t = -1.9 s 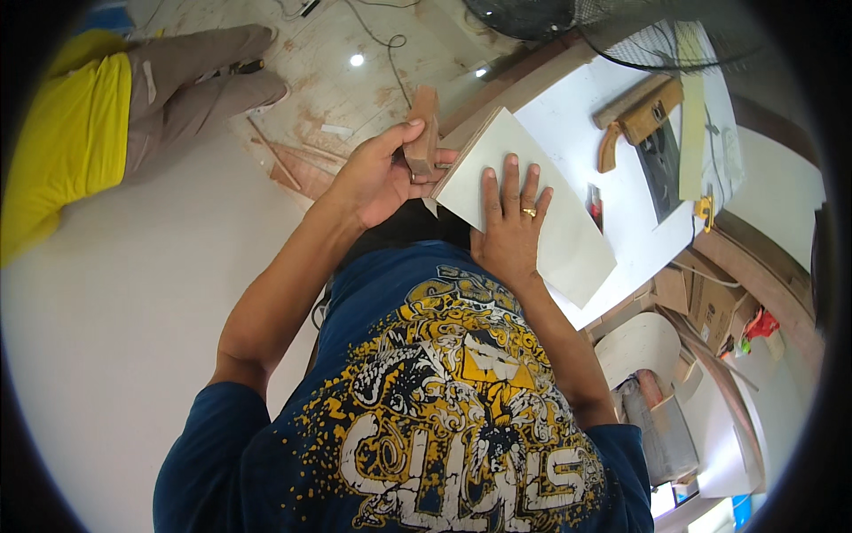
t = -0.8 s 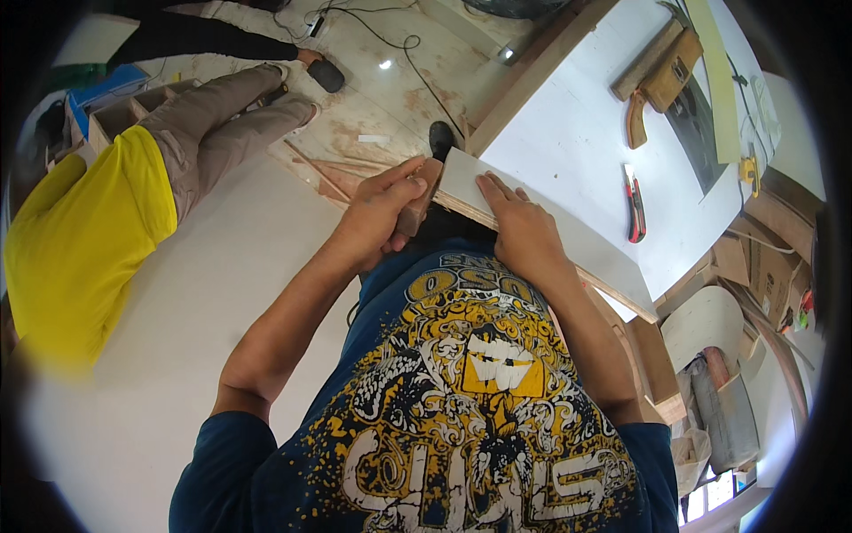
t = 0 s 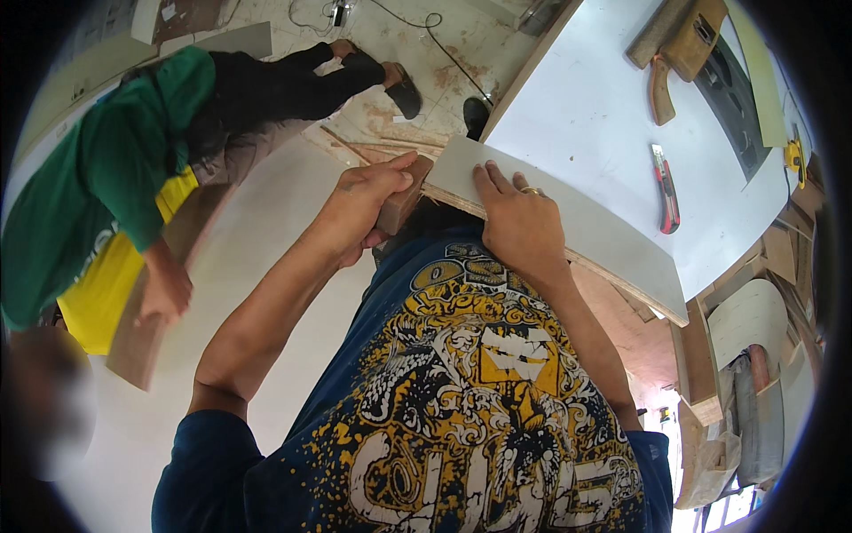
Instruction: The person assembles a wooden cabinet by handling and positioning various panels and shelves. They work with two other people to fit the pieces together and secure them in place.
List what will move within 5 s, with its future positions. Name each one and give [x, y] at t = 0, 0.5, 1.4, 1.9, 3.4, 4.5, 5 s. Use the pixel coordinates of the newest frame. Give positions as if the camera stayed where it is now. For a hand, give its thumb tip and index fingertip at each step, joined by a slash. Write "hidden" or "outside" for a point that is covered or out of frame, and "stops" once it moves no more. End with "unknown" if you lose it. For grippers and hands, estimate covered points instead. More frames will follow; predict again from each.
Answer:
white laminated plywood panel: [566, 224] [561, 225] [570, 225] [568, 226] [554, 215] [553, 214] [541, 201]
brown sanding block: [405, 195] [403, 190] [417, 191] [431, 159] hidden [423, 131] [428, 136]
left hand: [405, 173]/[411, 160] [408, 162]/[418, 157] [414, 162]/[429, 152] [429, 137]/[447, 139] [474, 118]/[486, 128] [417, 118]/[429, 125] [425, 125]/[421, 113]
right hand: [498, 211]/[490, 170] [491, 208]/[487, 168] [505, 208]/[492, 168] [513, 208]/[496, 163] [515, 225]/[496, 175] [511, 203]/[500, 164] [519, 176]/[525, 141]

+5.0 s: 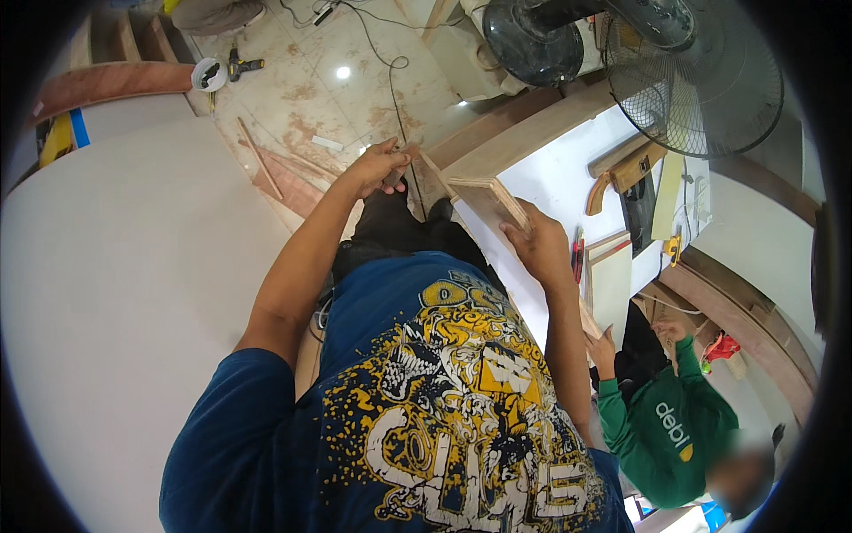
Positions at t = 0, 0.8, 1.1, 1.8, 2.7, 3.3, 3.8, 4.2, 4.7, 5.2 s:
white laminated plywood panel: [516, 249] [511, 269] [510, 268] [516, 271] [506, 282] [628, 295] [630, 352] [591, 334] [528, 272] [517, 259]
brown sanding block: [397, 168] [428, 204] [428, 213] [406, 171] [415, 144] [455, 159] [411, 188] [398, 199] [414, 199] [440, 188]
left hand: [408, 157]/[393, 145] [435, 196]/[436, 182] [441, 208]/[431, 192] [409, 156]/[409, 167] [408, 136]/[427, 139] [439, 146]/[466, 161] [397, 181]/[422, 185] [392, 191]/[403, 176] [422, 188]/[418, 168] [451, 174]/[442, 169]
right hand: [505, 226]/[515, 203] [491, 271]/[478, 215] [474, 271]/[465, 221] [471, 267]/[474, 219] [554, 349]/[530, 317] [647, 427]/[657, 399] [680, 335]/[698, 309] [628, 305]/[643, 268] [524, 242]/[542, 222] [494, 245]/[501, 216]

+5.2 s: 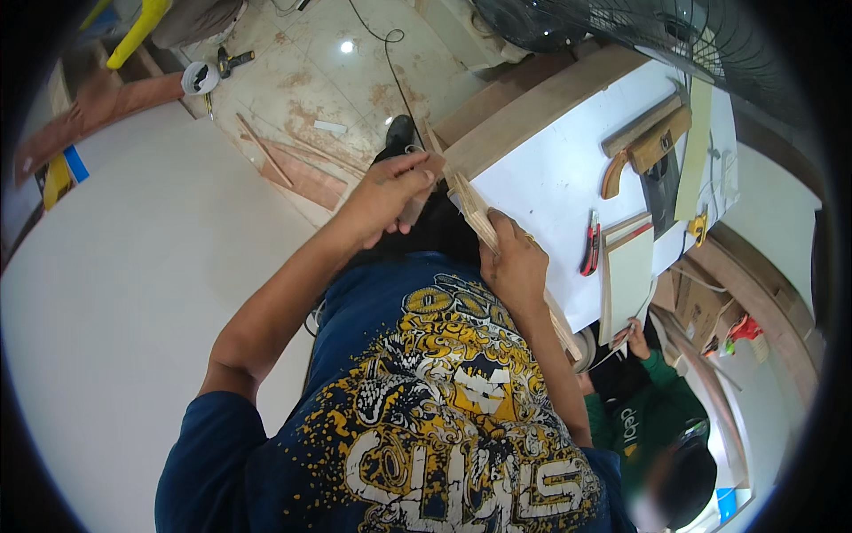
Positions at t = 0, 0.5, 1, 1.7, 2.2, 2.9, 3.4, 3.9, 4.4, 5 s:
white laminated plywood panel: [513, 260] [526, 274] [526, 271] [521, 273] [521, 263] [525, 248] [536, 251] [528, 277] [525, 276] [522, 272]
brown sanding block: [422, 188] [446, 205] [438, 159] [445, 187] [398, 166] [407, 168] [442, 180] [412, 215] [423, 231] [408, 225]
left hand: [430, 175]/[426, 163] [461, 193]/[454, 204] [452, 143]/[445, 153] [460, 166]/[451, 193] [411, 155]/[412, 163] [406, 165]/[416, 163] [438, 179]/[453, 170] [419, 207]/[420, 186] [446, 225]/[422, 199] [422, 205]/[415, 200]
right hand: [488, 244]/[494, 212] [471, 251]/[468, 214] [476, 249]/[479, 211] [471, 250]/[473, 212] [487, 234]/[502, 207] [489, 195]/[523, 157] [514, 260]/[509, 217] [505, 279]/[495, 232] [490, 268]/[487, 231] [490, 267]/[485, 230]

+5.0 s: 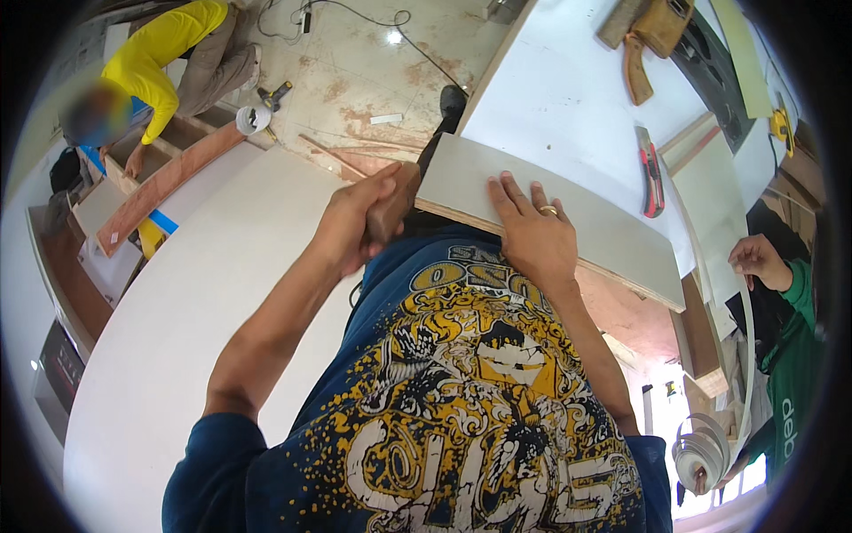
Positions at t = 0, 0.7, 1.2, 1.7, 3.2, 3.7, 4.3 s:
brown sanding block: [394, 203] [421, 179] [402, 214] [412, 158] [429, 157] [445, 122] [420, 151]
left hand: [390, 181]/[404, 175] [427, 159]/[438, 164] [400, 206]/[407, 183] [421, 137]/[429, 142] [428, 136]/[441, 133] [433, 99]/[448, 109] [399, 147]/[418, 133]
right hand: [515, 222]/[498, 182] [513, 226]/[497, 187] [512, 223]/[498, 186] [519, 224]/[501, 181] [516, 228]/[497, 182] [527, 229]/[504, 179] [504, 194]/[529, 139]

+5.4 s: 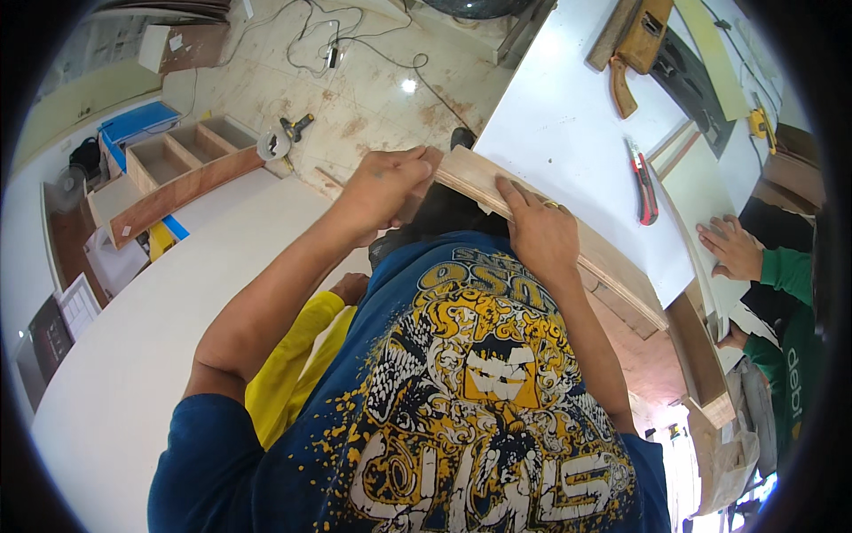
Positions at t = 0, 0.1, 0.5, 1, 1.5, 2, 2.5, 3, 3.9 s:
white laminated plywood panel: [559, 243] [562, 242] [566, 236] [553, 237] [565, 239] [634, 244] [582, 226] [278, 235] [153, 100]
brown sanding block: [418, 185] [419, 183] [430, 164] [418, 192] [417, 170] hidden hidden hidden hidden
left hand: [429, 164]/[433, 158] [430, 160]/[437, 163] [441, 162]/[445, 177] [418, 172]/[432, 167] [425, 159]/[426, 171] [529, 161]/[522, 123] [458, 132]/[461, 119] [197, 209]/[228, 211] [196, 188]/[205, 165]
right hand: [520, 215]/[510, 189] [520, 216]/[508, 189] [514, 219]/[505, 191] [515, 223]/[505, 193] [516, 220]/[513, 189] [684, 254]/[674, 169] [642, 221]/[613, 137] [290, 225]/[301, 169] [116, 67]/[127, 62]

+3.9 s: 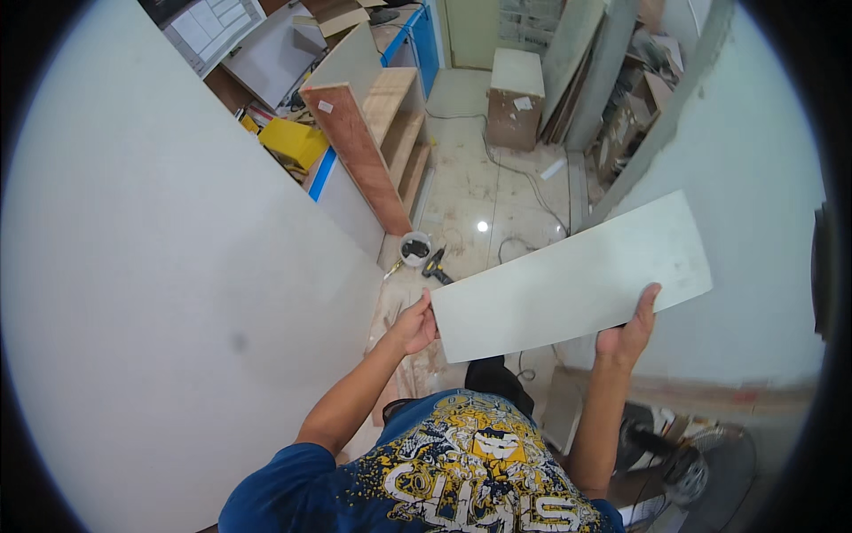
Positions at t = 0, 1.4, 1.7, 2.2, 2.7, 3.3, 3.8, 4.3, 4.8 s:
white laminated plywood panel: [575, 282] [518, 111] [472, 97] [455, 99] [456, 111] [396, 97] [375, 111] stops
left hand: [427, 289]/[456, 298] [450, 140]/[451, 144] [423, 135]/[417, 137] [434, 149]/[430, 157] [440, 155]/[436, 162] [377, 145]/[373, 152] [378, 138]/[377, 146] [381, 150]/[372, 164] [374, 154]/[376, 170]
right hand: [656, 286]/[642, 266] [559, 87]/[556, 90] [509, 69]/[505, 76] [468, 68]/[467, 76] [465, 74]/[464, 81] [428, 62]/[426, 65] [403, 80]/[399, 77] stops

